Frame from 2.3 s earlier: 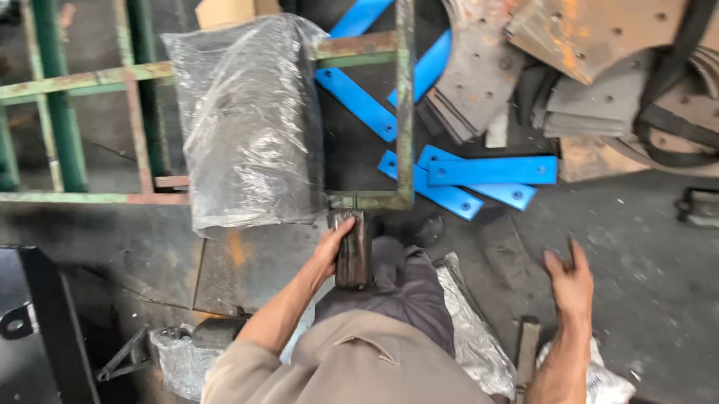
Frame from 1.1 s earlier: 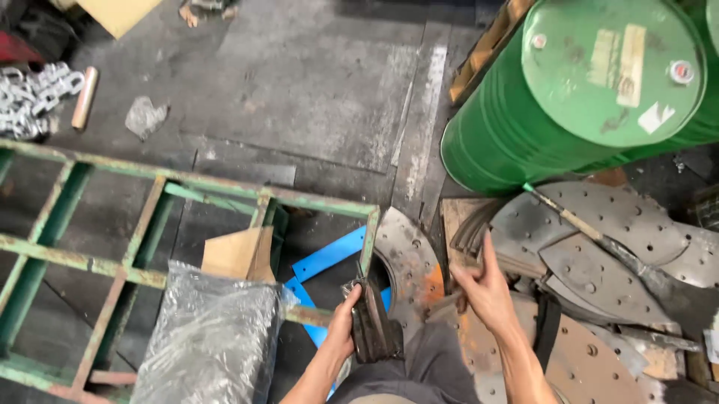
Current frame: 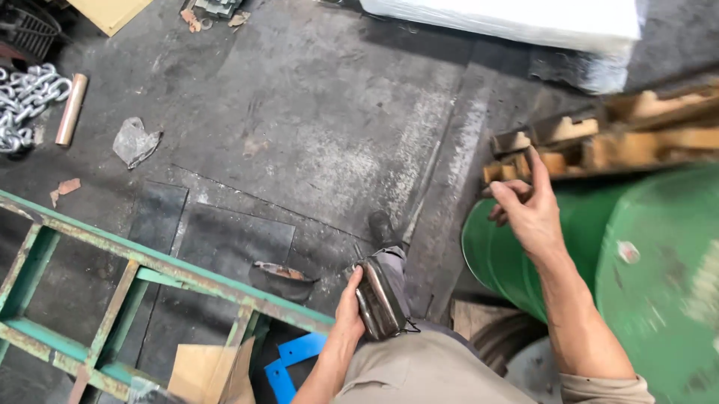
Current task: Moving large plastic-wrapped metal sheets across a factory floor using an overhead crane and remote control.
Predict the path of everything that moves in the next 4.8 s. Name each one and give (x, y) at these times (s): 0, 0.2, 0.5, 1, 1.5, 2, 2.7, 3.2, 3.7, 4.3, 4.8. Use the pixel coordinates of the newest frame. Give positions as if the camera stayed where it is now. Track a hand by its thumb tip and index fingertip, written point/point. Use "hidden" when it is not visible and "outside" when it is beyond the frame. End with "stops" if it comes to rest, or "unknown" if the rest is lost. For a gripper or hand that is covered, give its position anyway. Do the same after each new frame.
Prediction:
plastic-wrapped crane remote control: (379, 299) (357, 202) (321, 92) outside outside outside outside outside outside outside outside
left hand: (356, 269)/(371, 270) (338, 179)/(349, 182) (303, 69)/(314, 74) outside outside outside outside outside outside outside outside
right hand: (497, 186)/(534, 148) (456, 132)/(469, 114) (426, 113)/(434, 115) outside outside outside outside outside outside stops

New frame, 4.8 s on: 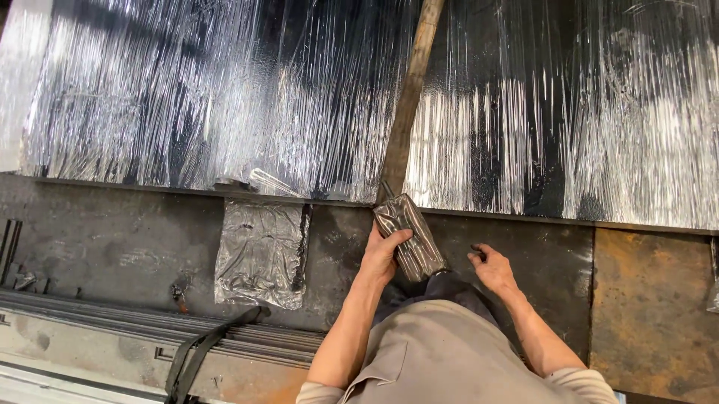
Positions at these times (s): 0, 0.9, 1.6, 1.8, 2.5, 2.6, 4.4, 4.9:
plastic-wrapped crane remote control: (410, 238) (395, 250) (399, 196) (406, 173) (393, 180) (394, 178) (399, 175) (402, 206)
brown knotted lifting sling: (411, 90) (411, 90) (411, 90) (411, 90) (420, 58) (420, 60) hidden hidden
left hand: (408, 234)/(397, 210) (393, 246)/(387, 226) (396, 189)/(387, 180) (401, 167)/(391, 164) (391, 176)/(386, 177) (391, 174)/(387, 176) (402, 172)/(393, 169) (405, 204)/(400, 198)
right hand: (471, 257)/(476, 247) (463, 254)/(468, 243) (454, 100)/(458, 99) (447, 23)/(455, 20) (427, 24)/(438, 8) (427, 28)/(439, 11) unknown

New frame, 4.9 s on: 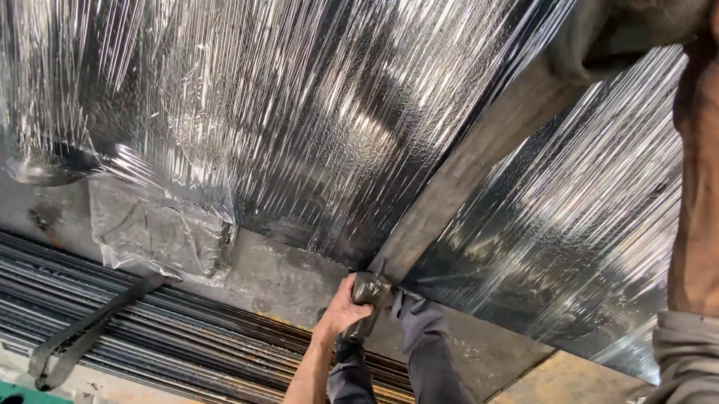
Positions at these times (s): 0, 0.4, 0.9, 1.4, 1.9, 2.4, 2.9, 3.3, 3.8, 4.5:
plastic-wrapped crane remote control: (366, 305) (370, 333) (347, 398) outside outside hidden outside outside outside outside
brown knotted lifting sling: hidden hidden (661, 67) (560, 119) (627, 66) stops
left hand: (372, 306)/(371, 276) (377, 338)/(367, 296) (340, 385)/(340, 348) outside outside unknown

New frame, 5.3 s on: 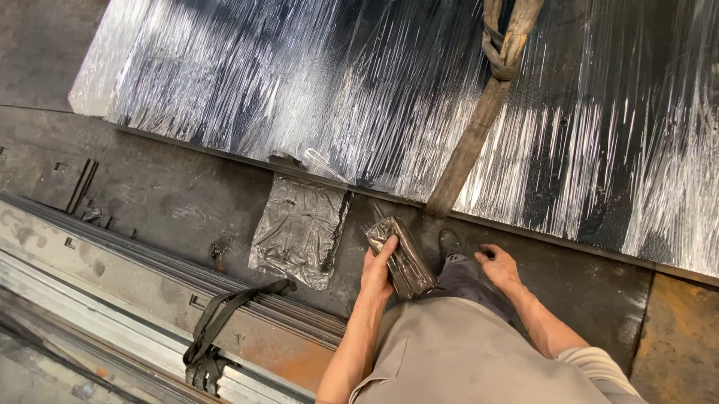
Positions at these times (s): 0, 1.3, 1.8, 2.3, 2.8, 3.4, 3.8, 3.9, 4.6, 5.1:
plastic-wrapped crane remote control: (401, 259) (516, 306) (543, 311) (524, 300) (518, 293) (521, 295) (493, 283) (488, 287) (486, 276) (502, 288)
left hand: (392, 239)/(394, 234) (522, 279)/(520, 276) (557, 288)/(553, 285) (537, 277)/(533, 274) (539, 268)/(533, 272) (545, 271)/(538, 276) (507, 256)/(508, 262) (498, 256)/(498, 262) (498, 254)/(501, 269) (512, 257)/(512, 265)
right hand: (477, 253)/(484, 245) (596, 348)/(596, 348) (579, 382)/(578, 384) (568, 374)/(573, 378) (554, 392)/(560, 397) (631, 338)/(642, 340) (690, 179)/(696, 175) (706, 170)/(716, 164) (610, 256)/(608, 252) (572, 370)/(576, 370)

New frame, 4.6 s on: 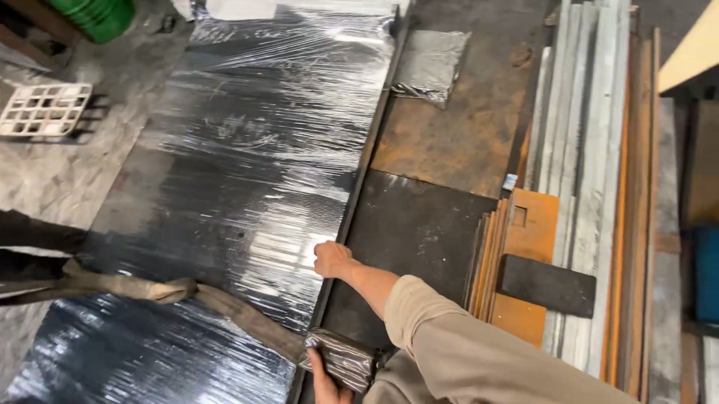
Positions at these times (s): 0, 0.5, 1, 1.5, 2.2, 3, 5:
plastic-wrapped crane remote control: (342, 359) (348, 352) (349, 344) (347, 345) (349, 345) (348, 352) (354, 342)
left hand: (318, 352)/(339, 338) (317, 346)/(330, 337) (322, 335)/(333, 328) (322, 335)/(333, 328) (322, 337)/(332, 328) (321, 346)/(329, 337) (326, 337)/(333, 333)
right hand: (320, 262)/(320, 258) (432, 264)/(434, 257) (466, 293)/(470, 292) (457, 274)/(460, 268) (453, 283)/(460, 280) (441, 279)/(451, 274) (456, 243)/(465, 241)

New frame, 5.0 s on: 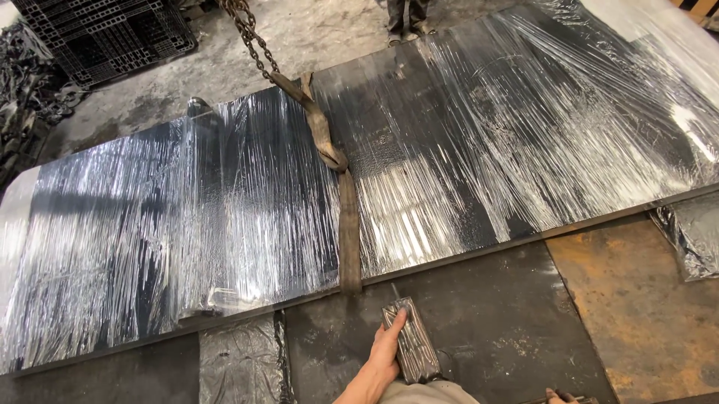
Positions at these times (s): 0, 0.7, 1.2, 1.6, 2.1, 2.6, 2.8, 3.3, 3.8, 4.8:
left hand: (402, 312)/(404, 314) (398, 312)/(403, 315) (397, 313)/(402, 314) (396, 313)/(399, 313) (390, 313)/(393, 314) (391, 314)/(394, 315) (391, 314)/(395, 315) (390, 314)/(394, 316) (390, 313)/(395, 314) (392, 324)/(395, 321)
right hand: (546, 384)/(555, 393) (520, 382)/(536, 391) (517, 385)/(532, 392) (517, 384)/(525, 387) (519, 378)/(530, 381) (515, 378)/(524, 382) (514, 378)/(526, 383) (512, 375)/(524, 380) (511, 375)/(525, 378) (513, 362)/(517, 366)

